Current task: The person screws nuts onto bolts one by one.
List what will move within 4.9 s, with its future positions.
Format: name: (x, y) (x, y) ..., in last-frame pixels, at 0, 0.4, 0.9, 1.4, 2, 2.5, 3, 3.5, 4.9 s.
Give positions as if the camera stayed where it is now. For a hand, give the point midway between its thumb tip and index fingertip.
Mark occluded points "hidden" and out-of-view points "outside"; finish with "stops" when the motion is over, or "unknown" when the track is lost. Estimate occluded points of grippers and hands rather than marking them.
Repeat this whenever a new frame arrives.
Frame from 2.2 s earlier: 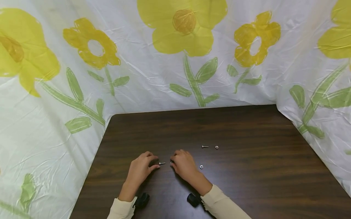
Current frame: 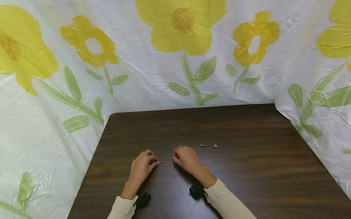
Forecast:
small silver bolt: (161, 161) (162, 159) (166, 148) (175, 144) (181, 137) (184, 130) (186, 132) stops
small silver hex nut: (174, 157) (177, 154) (181, 148) (186, 143) (192, 136) (193, 130) (191, 131) stops
left hand: (157, 163) (158, 161) (162, 150) (170, 146) (176, 138) (178, 132) (181, 133) stops
right hand: (172, 157) (175, 155) (179, 149) (183, 145) (190, 136) (191, 132) (190, 131) (189, 132) (188, 134)

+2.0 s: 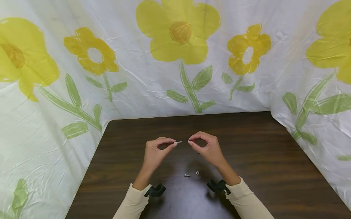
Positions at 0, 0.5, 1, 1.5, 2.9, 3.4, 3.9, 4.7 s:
small silver bolt: (178, 142) (181, 136) (183, 138) (183, 137) (184, 139) (184, 139) (184, 139) (188, 142)
left hand: (173, 143) (175, 137) (178, 139) (178, 138) (179, 139) (179, 140) (180, 141) (183, 143)

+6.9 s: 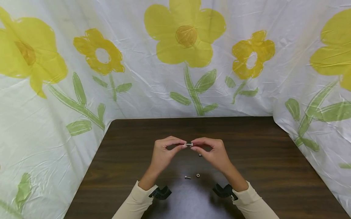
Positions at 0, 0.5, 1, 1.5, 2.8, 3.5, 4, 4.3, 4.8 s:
right hand: (190, 147) (191, 148) (191, 150) (192, 151) (191, 149) (193, 147) (191, 150) (191, 150) (195, 153)

